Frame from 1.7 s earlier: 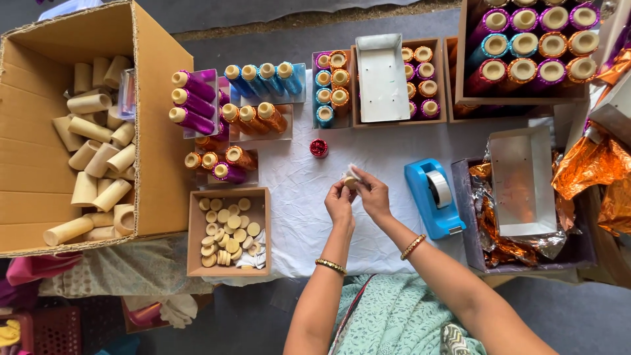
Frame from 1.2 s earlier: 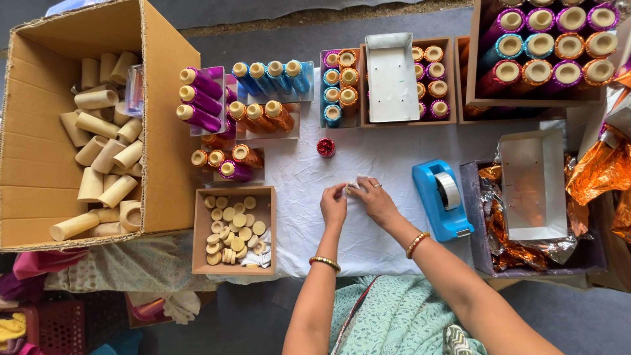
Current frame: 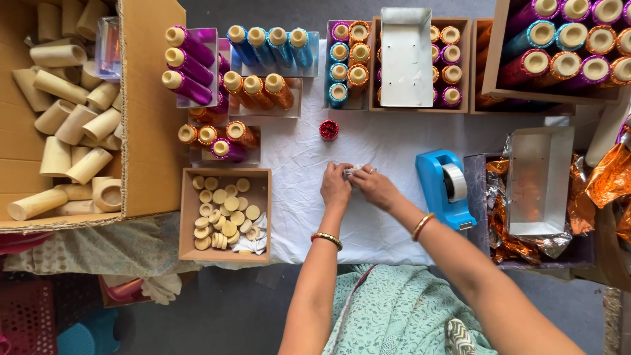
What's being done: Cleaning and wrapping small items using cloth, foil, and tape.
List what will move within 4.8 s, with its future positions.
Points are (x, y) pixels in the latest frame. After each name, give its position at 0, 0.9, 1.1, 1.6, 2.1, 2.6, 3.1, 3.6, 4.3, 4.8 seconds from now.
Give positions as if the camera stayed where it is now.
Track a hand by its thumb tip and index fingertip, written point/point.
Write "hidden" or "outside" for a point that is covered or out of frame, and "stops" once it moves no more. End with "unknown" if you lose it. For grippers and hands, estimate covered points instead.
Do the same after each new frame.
small round wooden cap: hidden (353, 173) (352, 172) (355, 172) (355, 186) (356, 184) (357, 183) (354, 183) (350, 184) (340, 134)
small white wiping cloth: (350, 173) (365, 163) (357, 159) (376, 161) (364, 181) (347, 171) (370, 169) (353, 181) (364, 172) (368, 182)
left hand: (349, 180)/(351, 167) (349, 180)/(352, 164) (353, 177)/(346, 162) (351, 176)/(347, 165) (351, 176)/(349, 176) (350, 180)/(345, 180) (352, 183)/(350, 178) (351, 185)/(353, 176) (352, 188)/(349, 177) (323, 185)/(322, 179)
right hand: (360, 185)/(349, 176) (370, 171)/(368, 162) (361, 167)/(357, 156) (374, 171)/(374, 161) (361, 188)/(362, 178) (356, 180)/(348, 173) (374, 182)/(369, 173) (359, 186)/(354, 182) (351, 193)/(349, 180) (336, 146)/(341, 127)

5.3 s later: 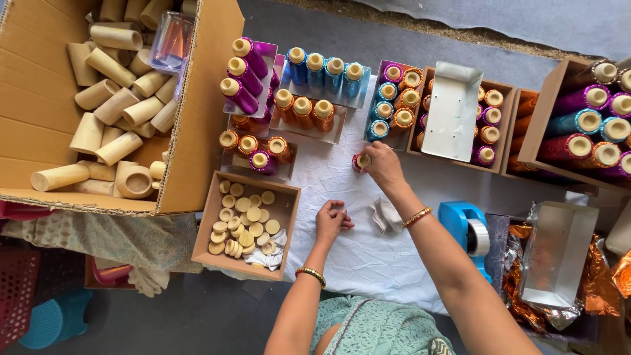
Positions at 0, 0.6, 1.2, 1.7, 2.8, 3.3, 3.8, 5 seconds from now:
small round wooden cap: (363, 160) (362, 159) (359, 161) (359, 160) (455, 76) (447, 74) (455, 72) (455, 72)
red foil-wrapped tube: (359, 162) (359, 162) (357, 163) (357, 162) (446, 82) (440, 80) (447, 76) (447, 76)
left hand: (344, 210)/(344, 204) (345, 210)/(344, 205) (344, 210)/(343, 204) (344, 210)/(343, 204) (341, 211)/(339, 205) (343, 211)/(341, 206) (341, 210)/(339, 205) (329, 200)/(328, 210)
right hand: (362, 172)/(363, 155) (362, 170)/(364, 156) (361, 160)/(357, 159) (361, 162)/(357, 159) (443, 87)/(461, 66) (437, 88)/(451, 66) (461, 95)/(477, 63) outside

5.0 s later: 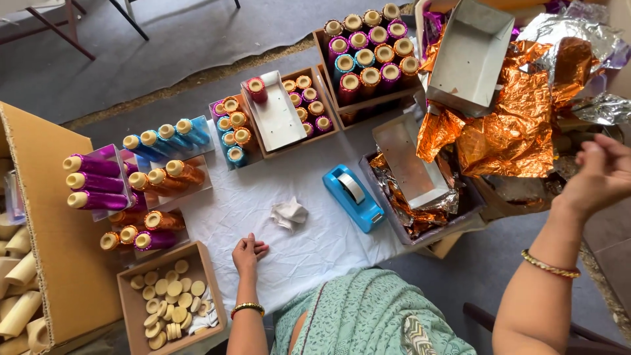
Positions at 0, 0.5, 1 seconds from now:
right hand: (586, 146)/(590, 138) (479, 177)/(494, 172) (540, 174)/(536, 166)

